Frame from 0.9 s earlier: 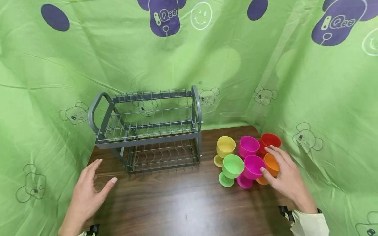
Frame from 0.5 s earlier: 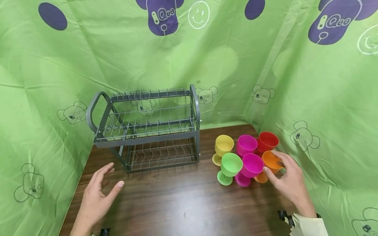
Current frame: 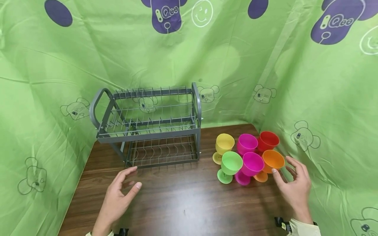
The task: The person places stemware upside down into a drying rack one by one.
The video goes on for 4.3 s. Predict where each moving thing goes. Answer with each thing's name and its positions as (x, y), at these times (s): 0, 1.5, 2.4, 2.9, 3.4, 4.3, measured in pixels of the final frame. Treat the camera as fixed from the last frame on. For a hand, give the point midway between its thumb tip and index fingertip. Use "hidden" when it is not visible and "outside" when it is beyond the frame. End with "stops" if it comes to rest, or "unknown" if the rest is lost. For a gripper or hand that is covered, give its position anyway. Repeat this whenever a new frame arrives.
orange plastic goblet: (271, 163) (270, 163) (280, 168) (285, 170) (264, 169) (214, 183)
left hand: (136, 177) (163, 184) (164, 186) (165, 186) (165, 186) (174, 188)
right hand: (280, 165) (273, 165) (285, 170) (291, 173) (268, 174) (214, 187)

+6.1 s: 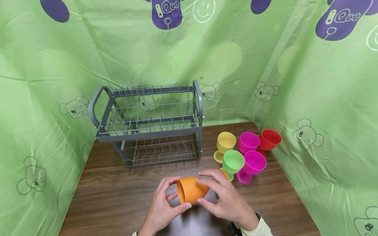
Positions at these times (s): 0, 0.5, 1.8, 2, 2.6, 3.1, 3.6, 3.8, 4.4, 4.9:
orange plastic goblet: (196, 189) (194, 179) (198, 181) (197, 175) (187, 151) (163, 115) (137, 88) (131, 84) (123, 91) (118, 98)
left hand: (184, 192) (180, 187) (183, 190) (177, 186) (148, 171) (116, 156) (101, 147) (103, 145) (106, 145) (108, 146)
right hand: (196, 192) (205, 185) (204, 181) (203, 174) (191, 149) (162, 114) (135, 85) (128, 82) (119, 90) (115, 97)

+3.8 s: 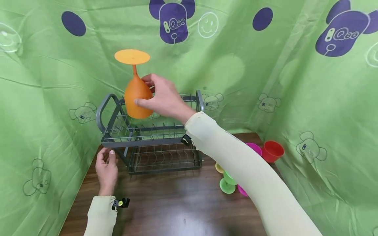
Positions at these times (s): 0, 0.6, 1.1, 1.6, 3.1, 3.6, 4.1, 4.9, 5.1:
orange plastic goblet: (138, 92) (130, 99) (124, 105) (124, 108) (127, 109) stops
left hand: (107, 149) (111, 149) (113, 151) (112, 151) (127, 157) (152, 169) (172, 178) (179, 189) (178, 189)
right hand: (135, 90) (126, 97) (122, 104) (121, 107) (147, 118) (192, 145) (231, 162) (270, 175) (266, 175)

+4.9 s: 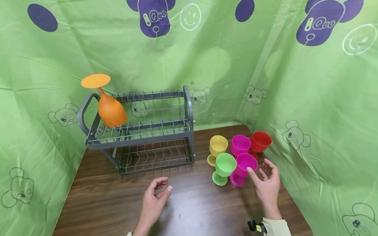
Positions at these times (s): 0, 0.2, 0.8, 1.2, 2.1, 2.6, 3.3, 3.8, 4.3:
magenta plastic goblet: (245, 167) (245, 167) (245, 166) (246, 166) (249, 159) (224, 166) (194, 184) (187, 190) (187, 191)
left hand: (168, 185) (168, 185) (167, 187) (167, 187) (168, 187) (169, 185) (175, 187) (176, 191) (177, 193)
right hand: (257, 165) (254, 166) (247, 169) (249, 169) (253, 165) (227, 172) (193, 190) (185, 195) (183, 197)

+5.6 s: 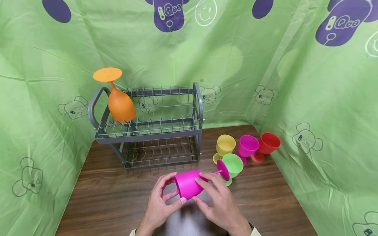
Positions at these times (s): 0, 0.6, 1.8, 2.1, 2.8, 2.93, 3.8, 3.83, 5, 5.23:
magenta plastic goblet: (193, 184) (191, 177) (194, 184) (191, 179) (181, 150) (177, 141) (146, 96) (146, 96) (145, 102) (145, 101)
left hand: (179, 186) (175, 184) (178, 190) (173, 187) (139, 174) (129, 171) (106, 148) (106, 148) (110, 148) (110, 149)
right hand: (193, 191) (201, 187) (200, 183) (196, 178) (186, 148) (182, 139) (145, 91) (145, 92) (144, 101) (144, 101)

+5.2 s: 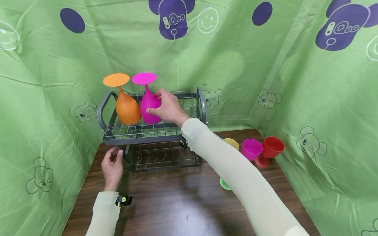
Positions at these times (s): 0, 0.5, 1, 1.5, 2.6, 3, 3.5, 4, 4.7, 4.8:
green plastic goblet: (225, 184) (225, 184) (225, 184) (225, 184) (225, 184) (225, 184) (225, 184) (236, 166) (228, 161) (226, 161)
left hand: (116, 150) (114, 151) (123, 158) (147, 164) (170, 180) (172, 182) (172, 184) (175, 186) stops
right hand: (149, 104) (152, 96) (172, 98) (210, 124) (242, 163) (243, 167) (243, 169) (236, 172) (230, 171) (227, 172)

